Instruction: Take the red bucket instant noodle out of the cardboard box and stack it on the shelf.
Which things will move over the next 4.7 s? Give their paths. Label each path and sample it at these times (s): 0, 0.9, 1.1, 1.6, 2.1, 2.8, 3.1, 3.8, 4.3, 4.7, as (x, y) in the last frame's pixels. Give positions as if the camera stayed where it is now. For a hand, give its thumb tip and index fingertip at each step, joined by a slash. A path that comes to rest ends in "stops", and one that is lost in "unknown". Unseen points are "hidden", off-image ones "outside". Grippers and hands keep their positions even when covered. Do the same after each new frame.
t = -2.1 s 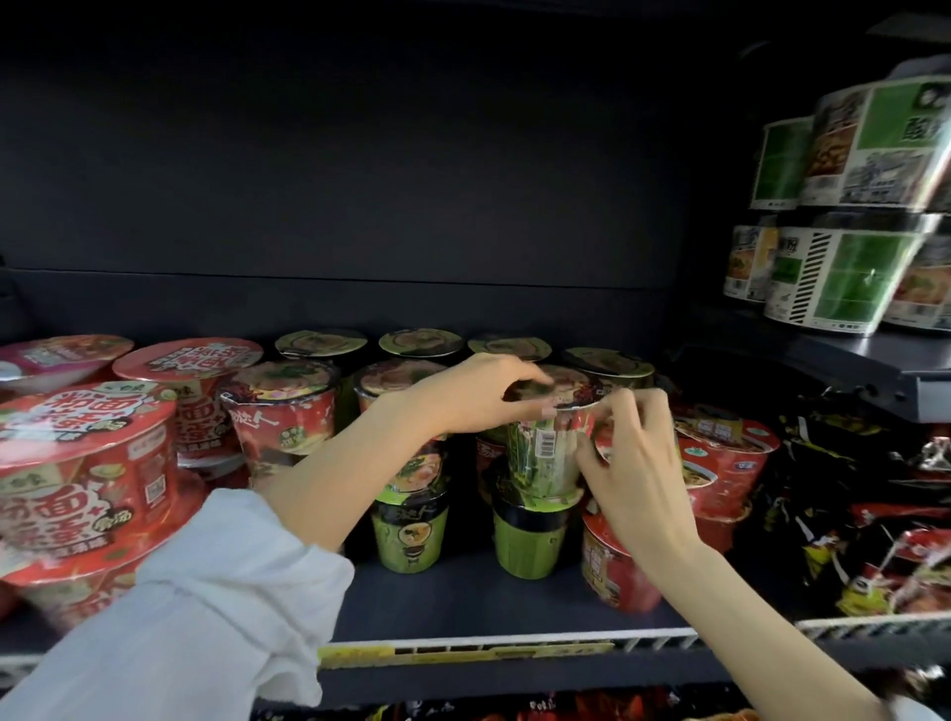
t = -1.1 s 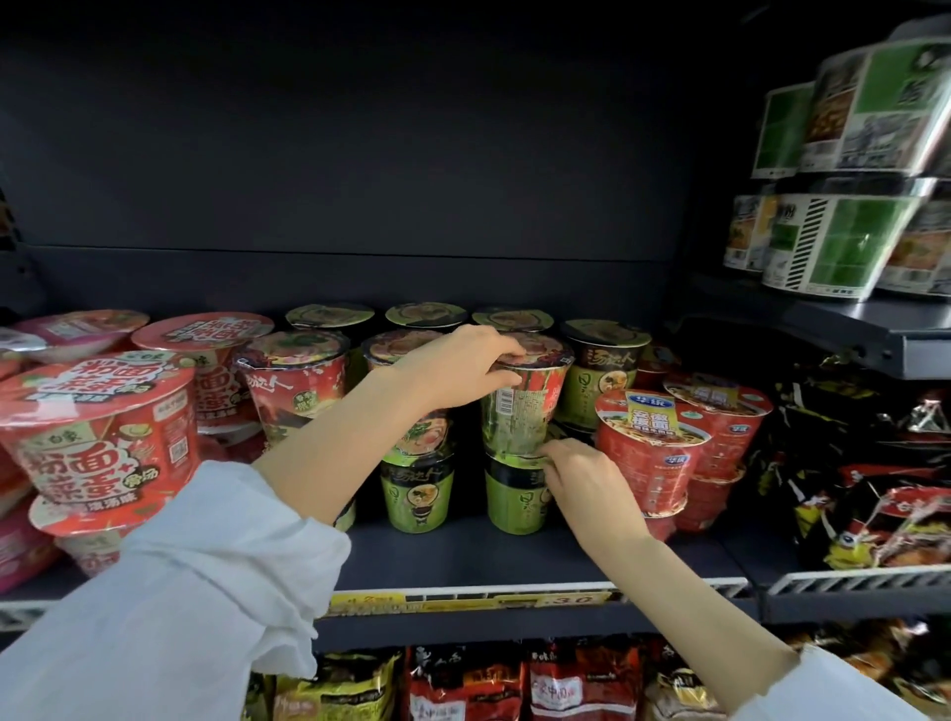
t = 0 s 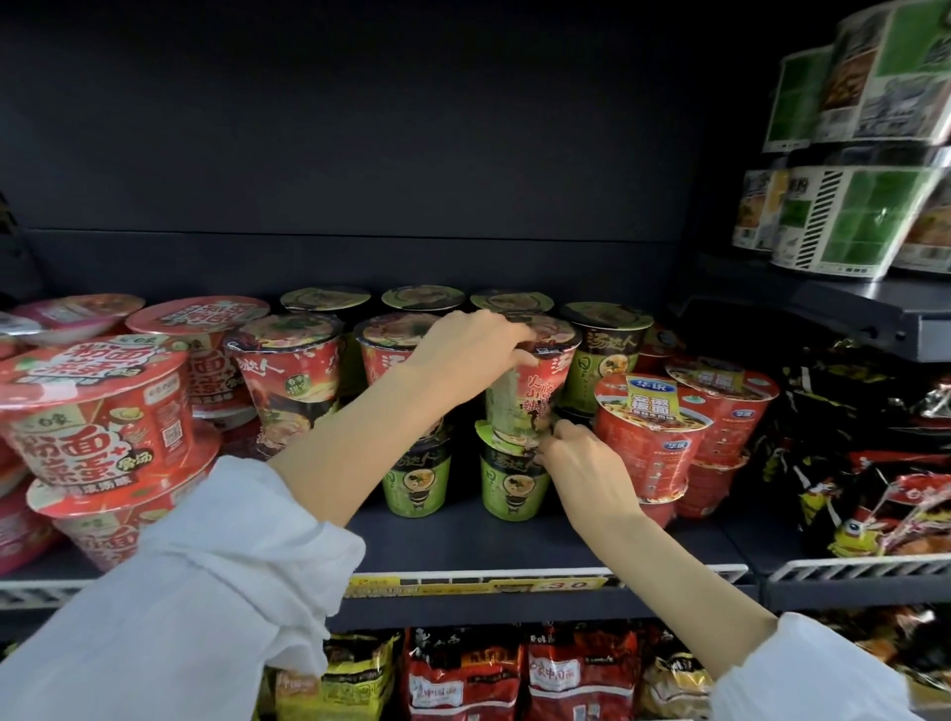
green and black noodle cup: (514, 477) (511, 474) (523, 452) stops
green and black noodle cup: hidden hidden hidden (586, 442) (586, 442) (592, 449) (592, 448) (604, 431) stops
left hand: (537, 349)/(534, 319) (520, 347)/(528, 319) (531, 347)/(528, 310) (591, 343)/(573, 316) (581, 378)/(593, 354) (583, 420)/(584, 405) (582, 398)/(591, 404) (597, 414)/(595, 419) (585, 430)/(602, 399) (584, 417)/(588, 401)
right hand: (560, 514)/(554, 487) (554, 447)/(544, 439) (556, 414)/(548, 411) (608, 360)/(607, 305) (635, 367)/(653, 335) (635, 418)/(643, 392) (648, 430)/(638, 387) (649, 463)/(644, 384) (644, 459)/(656, 374) (649, 458)/(645, 370)

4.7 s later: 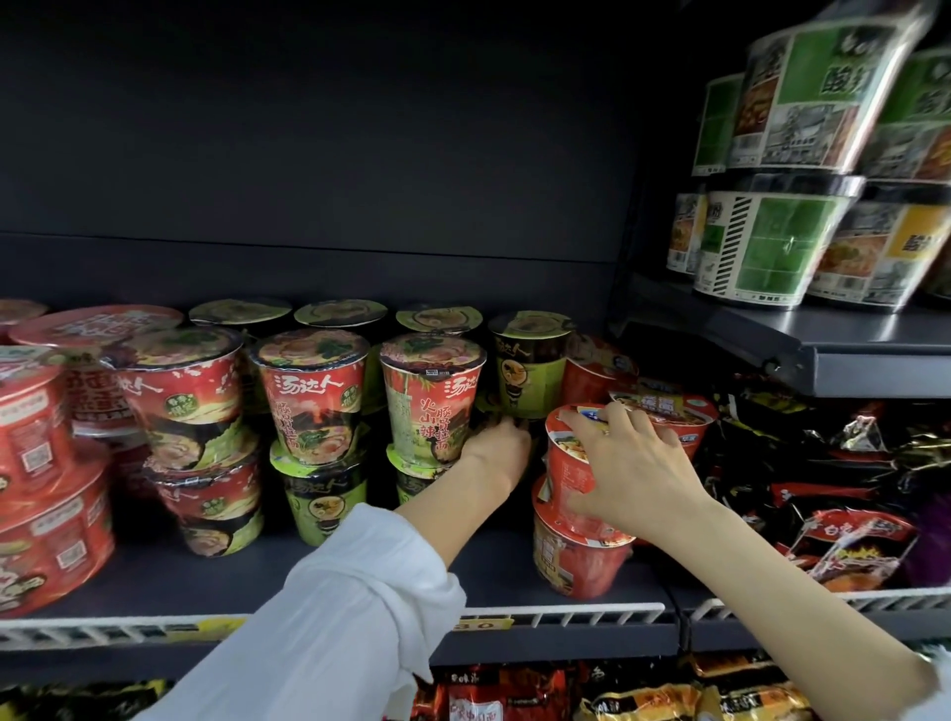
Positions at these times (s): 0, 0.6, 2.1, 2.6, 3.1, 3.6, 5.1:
left hand: (508, 442)/(517, 424) (501, 438)/(508, 426) (509, 430)/(502, 409) (494, 418)/(493, 408) (494, 417)/(491, 401) (497, 419)/(497, 400) (499, 408)/(506, 409)
right hand: (557, 490)/(560, 396) (538, 356)/(537, 307) (541, 338)/(532, 317) (528, 347)/(525, 326) (529, 349)/(507, 320) (527, 346)/(520, 317) (534, 338)/(530, 318)

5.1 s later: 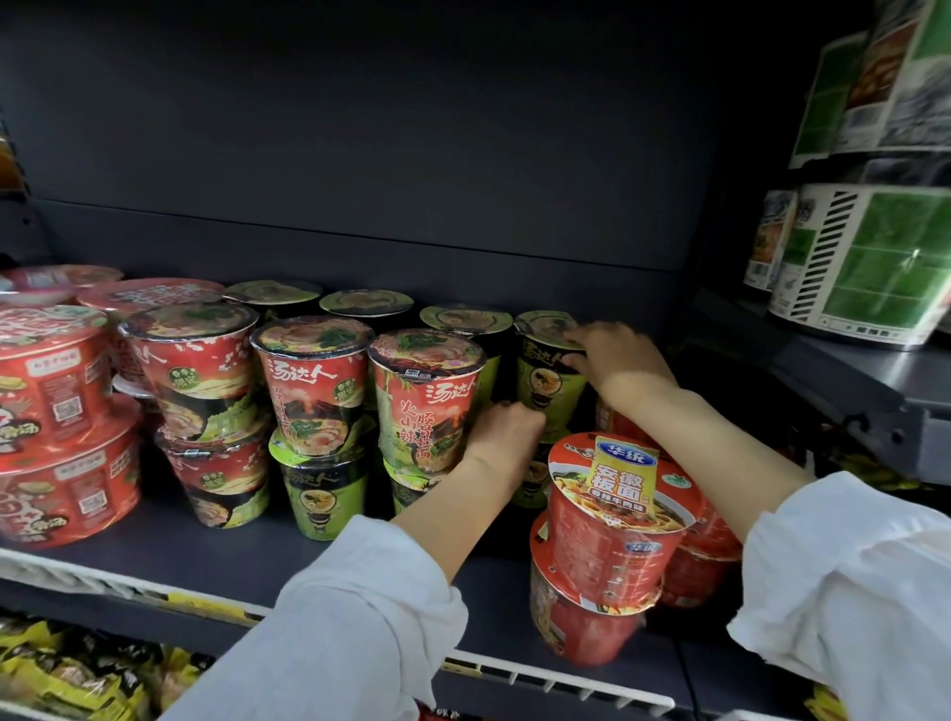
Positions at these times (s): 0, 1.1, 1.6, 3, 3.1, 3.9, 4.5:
green and black noodle cup: (535, 471) (518, 485) hidden hidden hidden hidden hidden
red bucket instant noodle: (615, 520) (608, 516) (553, 469) (555, 458) (555, 459) (546, 456) (555, 457)
red bucket instant noodle: (587, 620) (594, 615) (547, 560) (537, 548) stops
left hand: (517, 424)/(527, 425) (599, 631)/(573, 514) (546, 555)/(503, 496) (525, 522)/(504, 502) (528, 521)/(506, 502) (522, 517)/(507, 502) (519, 517)/(509, 502)
right hand: (564, 351)/(566, 327) (587, 549)/(570, 441) (544, 488)/(527, 411) (581, 467)/(562, 423) (608, 461)/(566, 422) (567, 461)/(568, 431) (592, 471)/(565, 429)

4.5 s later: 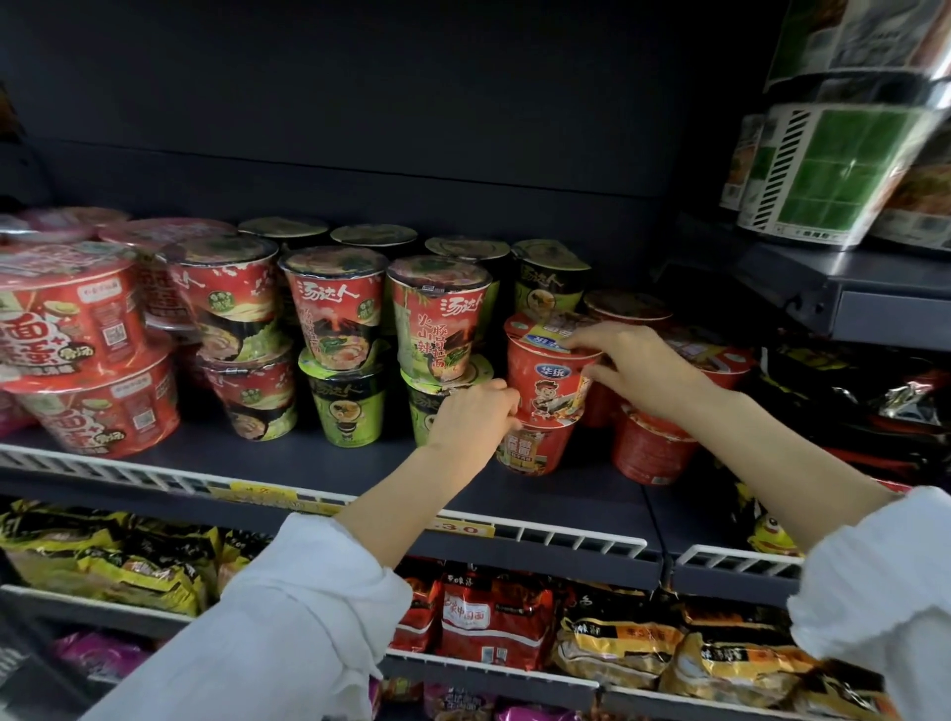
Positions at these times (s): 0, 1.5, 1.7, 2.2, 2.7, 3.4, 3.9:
left hand: (521, 413)/(512, 403) (544, 414)/(531, 401) (573, 383)/(559, 372) (622, 319)/(642, 284) (608, 312)/(608, 323) (621, 309)/(621, 309) (606, 312)/(622, 302)
right hand: (583, 369)/(559, 336) (558, 368)/(547, 314) (623, 361)/(624, 302) (659, 385)/(657, 320) (601, 405)/(587, 377) (613, 396)/(600, 388) (612, 408)/(609, 394)

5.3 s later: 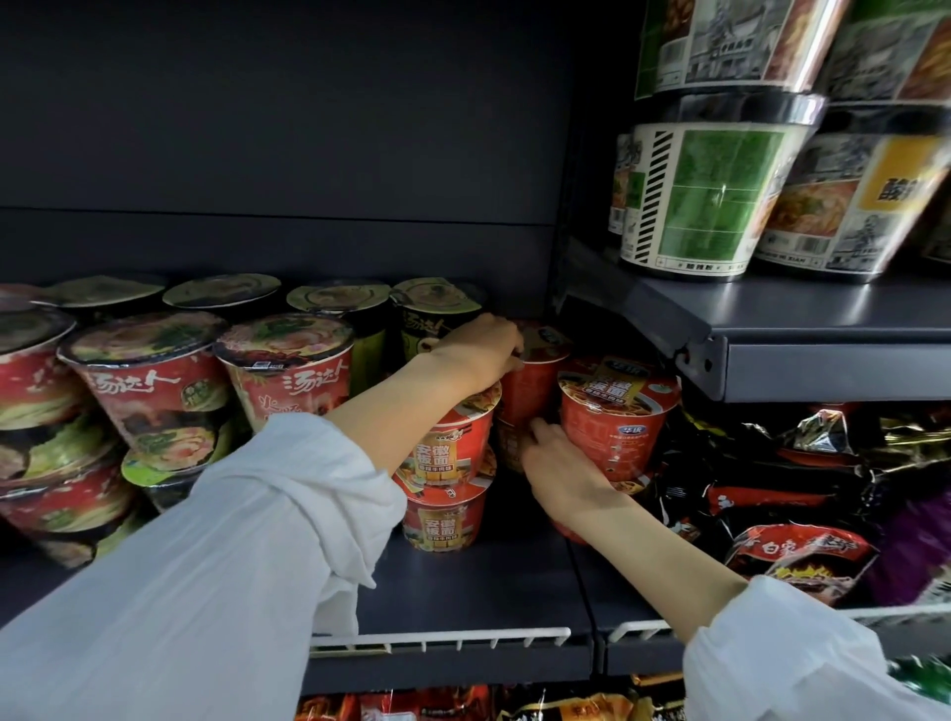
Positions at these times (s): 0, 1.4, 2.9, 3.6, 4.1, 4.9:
left hand: (519, 357)/(520, 341) (511, 349)/(516, 355) (513, 350)/(519, 350) (490, 349)/(529, 340) (516, 367)/(543, 344) (515, 359)/(533, 342)
right hand: (539, 466)/(515, 433) (530, 436)/(513, 433) (518, 428)/(504, 428) (536, 456)/(519, 442) (538, 462)/(521, 446) (525, 469)/(509, 437)

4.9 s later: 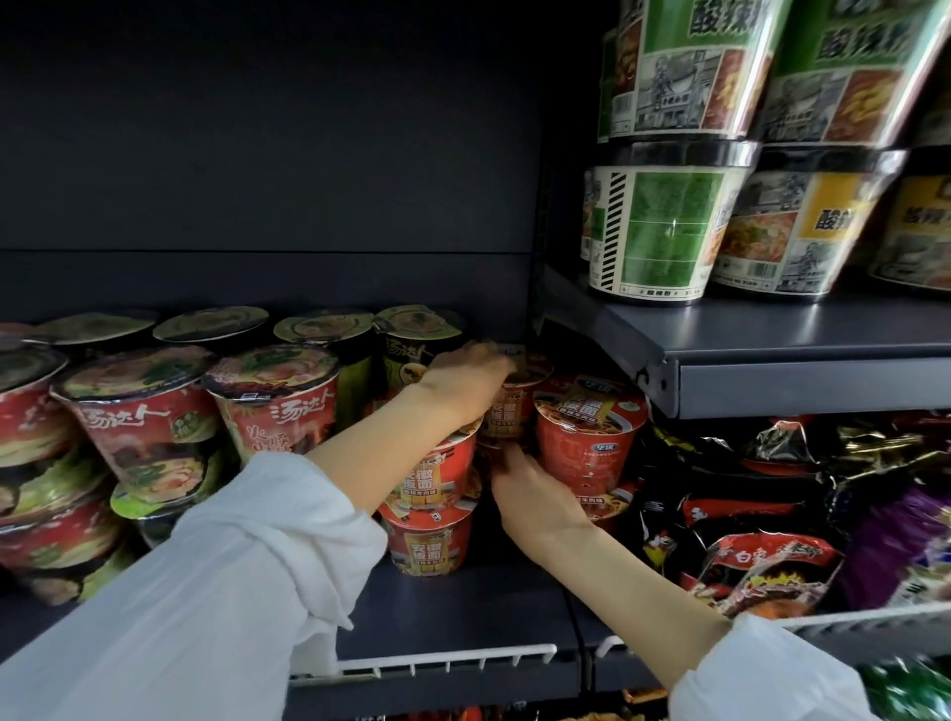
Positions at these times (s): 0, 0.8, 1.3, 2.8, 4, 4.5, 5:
red bucket instant noodle: (588, 434) (543, 452) (538, 449) (540, 459) stops
red bucket instant noodle: (602, 510) (527, 566) (529, 561) (528, 562) (523, 550) stops
left hand: (496, 382)/(513, 364) (544, 438)/(557, 413) (525, 441)/(548, 411) (523, 437)/(528, 426) (550, 448)/(558, 408) (525, 448)/(544, 421) (581, 475)/(565, 407)
right hand: (509, 488)/(493, 458) (558, 545)/(538, 514) (572, 530)/(558, 492) (563, 535)/(567, 503) (563, 524)/(568, 510) (548, 508)/(591, 446) (521, 523)/(573, 453)

